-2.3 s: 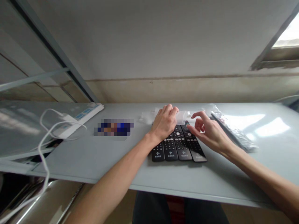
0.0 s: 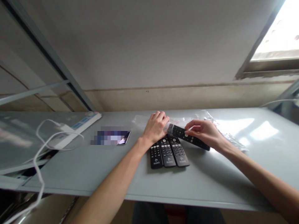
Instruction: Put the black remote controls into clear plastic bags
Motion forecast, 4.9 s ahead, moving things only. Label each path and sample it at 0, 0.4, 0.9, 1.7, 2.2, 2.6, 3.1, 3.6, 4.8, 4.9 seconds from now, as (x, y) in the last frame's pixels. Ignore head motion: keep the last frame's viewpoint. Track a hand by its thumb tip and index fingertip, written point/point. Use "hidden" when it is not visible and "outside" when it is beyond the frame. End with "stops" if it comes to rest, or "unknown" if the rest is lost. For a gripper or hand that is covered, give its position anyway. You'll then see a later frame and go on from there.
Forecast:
black remote control: (188, 137) (189, 137) (184, 125) (187, 121) (168, 126) (174, 124) (187, 124) (208, 126) (220, 135) (220, 135)
clear plastic bag: (150, 123) (153, 126) (150, 129) (168, 125) (168, 126) (182, 121) (197, 120) (211, 119) (217, 130) (217, 130)
left hand: (166, 125)/(168, 123) (169, 130)/(174, 127) (165, 126)/(168, 124) (178, 129)/(178, 114) (172, 127)/(171, 124) (172, 127)/(174, 118) (176, 131)/(180, 117) (172, 129)/(182, 121) (172, 130)/(180, 125) (172, 130)/(177, 129)
right hand: (185, 132)/(186, 132) (184, 132)/(185, 132) (194, 117)/(193, 119) (201, 115)/(204, 115) (189, 124)/(183, 123) (199, 116)/(194, 120) (190, 119)/(185, 123) (202, 112)/(211, 108) (187, 130)/(183, 123) (188, 127)/(183, 119)

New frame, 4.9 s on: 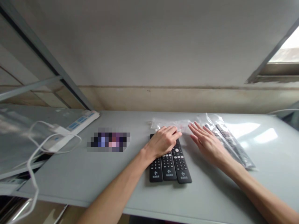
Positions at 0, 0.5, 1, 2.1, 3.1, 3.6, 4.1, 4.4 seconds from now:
clear plastic bag: (175, 125) (181, 115) (180, 121) (191, 148) (168, 134) (166, 135) (162, 136) (162, 135)
left hand: (174, 138)/(180, 137) (174, 137)/(177, 137) (167, 138)/(167, 144) (175, 134)/(184, 118) (171, 135)/(179, 127) (177, 138)/(175, 131) (180, 139)/(181, 129) (174, 134)/(177, 135)
right hand: (191, 136)/(186, 125) (202, 130)/(200, 114) (198, 132)/(195, 117) unknown

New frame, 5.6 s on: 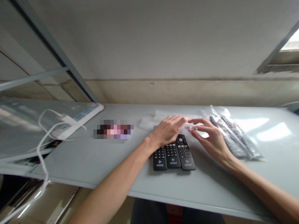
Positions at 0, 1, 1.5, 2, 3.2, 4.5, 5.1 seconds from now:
black remote control: (185, 151) (185, 151) (187, 152) (202, 125) (199, 122) (172, 126) (198, 115)
clear plastic bag: (166, 124) (165, 124) (157, 126) (156, 128) (160, 126) (176, 124) (215, 109)
left hand: (177, 126)/(189, 122) (174, 125)/(182, 122) (174, 125)/(177, 121) (171, 125)/(177, 119) (179, 127)/(179, 120) (178, 127)/(179, 122) (182, 130)/(187, 116)
right hand: (190, 130)/(187, 132) (191, 129)/(186, 127) (182, 148)/(181, 124) (202, 122)/(204, 110) (219, 112)/(215, 114) (198, 127)/(190, 124) (204, 117)/(200, 119)

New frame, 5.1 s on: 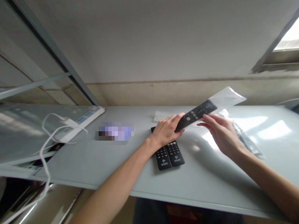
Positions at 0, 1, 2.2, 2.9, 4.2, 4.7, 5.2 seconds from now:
black remote control: (196, 114) (217, 128) (226, 134) stops
clear plastic bag: (210, 108) (212, 120) (224, 129) stops
clear plastic bag: (168, 116) (168, 116) (168, 116) (191, 107) (184, 116) (176, 123) (171, 123)
left hand: (181, 129)/(185, 116) (180, 130)/(183, 130) (180, 131)/(181, 135) (182, 128)/(184, 124) (164, 116)/(178, 103) (178, 122)/(188, 111) (170, 120)/(178, 119)
right hand: (201, 117)/(198, 119) (207, 123)/(205, 106) (191, 132)/(187, 121) (208, 121)/(208, 100) (200, 125)/(200, 104) (193, 125)/(196, 113) (192, 126)/(193, 116)

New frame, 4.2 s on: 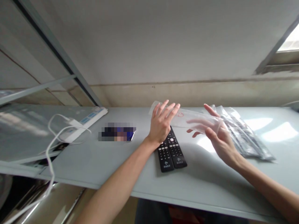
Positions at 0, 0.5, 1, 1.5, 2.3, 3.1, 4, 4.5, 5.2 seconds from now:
clear plastic bag: (186, 117) (178, 124) (173, 124) (170, 124) (170, 125) (169, 126) stops
left hand: (166, 117)/(180, 104) (180, 123)/(191, 112) (173, 121)/(180, 121) (177, 121)/(179, 124) (176, 126)/(189, 117) (184, 127)/(187, 126) (180, 125)/(187, 120) (181, 129)/(187, 121) (188, 137)/(194, 124)
right hand: (203, 126)/(203, 105) (195, 126)/(199, 114) (194, 127)/(196, 117) (190, 131)/(186, 129) (195, 127)/(191, 120) (193, 129)/(195, 130) (190, 132)/(188, 129) (191, 133)/(185, 130) (192, 130)/(192, 134)

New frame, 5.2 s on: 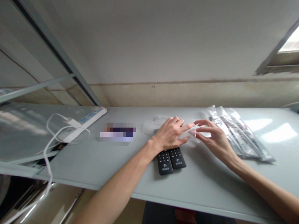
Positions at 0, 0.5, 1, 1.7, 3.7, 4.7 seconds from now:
black remote control: (175, 152) (175, 152) (175, 152) (178, 145) (207, 121) (196, 121)
clear plastic bag: (169, 129) (168, 129) (161, 127) (161, 127) (158, 125) (169, 127)
left hand: (188, 137)/(194, 125) (190, 137)/(193, 125) (180, 129)/(181, 125) (180, 130)/(184, 125) (177, 123)/(179, 120) (177, 127)/(179, 122)
right hand: (192, 131)/(192, 135) (187, 137)/(187, 132) (184, 139)/(194, 147) (181, 150)/(190, 151) (228, 112)/(224, 117) (216, 114)/(222, 117)

